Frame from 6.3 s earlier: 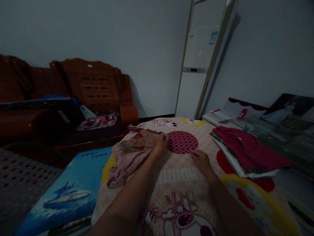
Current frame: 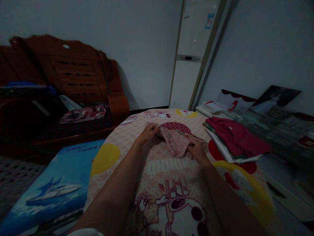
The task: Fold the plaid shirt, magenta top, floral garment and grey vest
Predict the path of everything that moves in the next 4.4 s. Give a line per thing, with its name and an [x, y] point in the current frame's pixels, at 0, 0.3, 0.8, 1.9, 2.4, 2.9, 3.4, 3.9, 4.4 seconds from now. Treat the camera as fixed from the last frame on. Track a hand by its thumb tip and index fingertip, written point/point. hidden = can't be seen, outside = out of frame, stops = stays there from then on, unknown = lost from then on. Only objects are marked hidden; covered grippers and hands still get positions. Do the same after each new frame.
pink and red floral garment: [177, 141] [170, 138] [174, 142] [167, 134] [162, 153] [160, 147] [166, 130] [170, 130] [171, 130]
left hand: [161, 129]/[159, 132] [153, 119]/[151, 123] unknown
right hand: [185, 145]/[183, 140] [184, 148]/[182, 138] [199, 138]/[196, 141] [183, 149]/[180, 147] [177, 148]/[177, 150] [162, 160]/[157, 159] [199, 132]/[200, 127] [185, 141]/[183, 134] [181, 149]/[177, 141]

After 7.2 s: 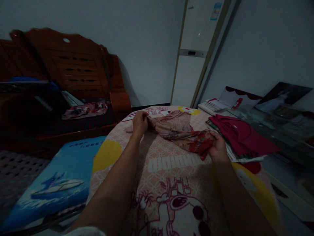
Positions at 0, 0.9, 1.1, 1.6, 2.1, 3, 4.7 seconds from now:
pink and red floral garment: [177, 131] [178, 131] [178, 131] [173, 140] [174, 150] [172, 147] [172, 147]
left hand: [146, 121]/[149, 115] [159, 127]/[162, 125] [156, 124]/[158, 124] [154, 128]/[156, 131] [170, 137]/[173, 135] [133, 127]/[134, 125] [148, 130]/[149, 124]

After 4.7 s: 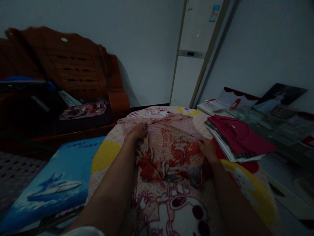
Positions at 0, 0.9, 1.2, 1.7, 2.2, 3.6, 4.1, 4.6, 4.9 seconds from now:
pink and red floral garment: [171, 147] [171, 144] [167, 142] [166, 144] [168, 144] [171, 142] [170, 143] [173, 148] [174, 154]
left hand: [147, 131]/[148, 124] [173, 151]/[176, 147] [177, 153]/[180, 145] [178, 158]/[182, 148] [181, 168]/[186, 154] [164, 144]/[163, 146] [175, 171]/[174, 160] [153, 167]/[161, 165] [152, 181]/[154, 182]
right hand: [198, 141]/[196, 142] [197, 141]/[195, 141] [198, 129]/[197, 131] [191, 123]/[192, 123] [199, 123]/[199, 124] [192, 160]/[189, 159] unknown

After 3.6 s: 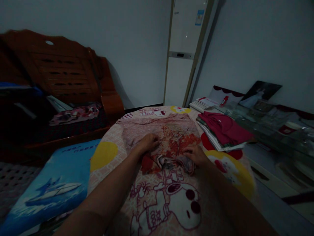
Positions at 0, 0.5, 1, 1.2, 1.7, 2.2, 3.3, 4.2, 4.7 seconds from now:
pink and red floral garment: [165, 139] [164, 139] [166, 143] [167, 148] [168, 151] [169, 152] [168, 154] [175, 154] [175, 156]
left hand: [159, 142]/[158, 143] [169, 164]/[168, 154] [149, 161]/[156, 160] [149, 173]/[151, 173] [158, 166]/[158, 167] [158, 165]/[159, 167] [130, 153]/[134, 150] [128, 158]/[130, 157] [124, 158]/[123, 147]

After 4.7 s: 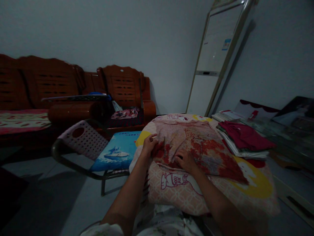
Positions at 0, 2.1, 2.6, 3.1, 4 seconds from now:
pink and red floral garment: [194, 147] hidden [187, 149] [186, 147] [193, 143]
right hand: [175, 157]/[174, 159] [178, 158]/[180, 163] [179, 156]/[179, 159] [180, 158]/[178, 152] [177, 151]/[174, 148]

